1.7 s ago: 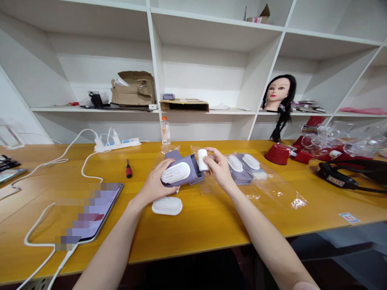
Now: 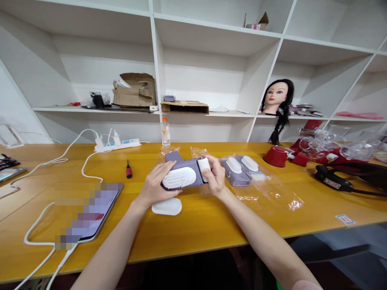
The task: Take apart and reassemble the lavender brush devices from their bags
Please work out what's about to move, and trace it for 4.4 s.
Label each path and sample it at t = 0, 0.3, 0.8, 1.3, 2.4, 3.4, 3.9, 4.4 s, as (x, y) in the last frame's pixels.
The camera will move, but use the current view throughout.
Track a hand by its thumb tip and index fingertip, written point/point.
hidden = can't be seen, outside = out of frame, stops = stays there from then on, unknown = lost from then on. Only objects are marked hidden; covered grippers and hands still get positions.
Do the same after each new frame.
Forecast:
small white lint roller: (204, 168) (202, 169) (202, 171) (199, 167) (198, 168) (197, 164) hidden hidden
left hand: (178, 187)/(177, 163) (180, 185)/(179, 161) (181, 186)/(180, 163) (178, 189)/(177, 162) (178, 190)/(177, 161) (179, 185)/(177, 159) (171, 174)/(167, 153) (171, 177)/(175, 163)
right hand: (204, 169)/(202, 156) (204, 168)/(202, 157) (201, 171)/(199, 160) (198, 163)/(201, 162) (195, 166)/(200, 163) (198, 164)/(194, 154) (202, 158)/(199, 156) (204, 158)/(199, 154)

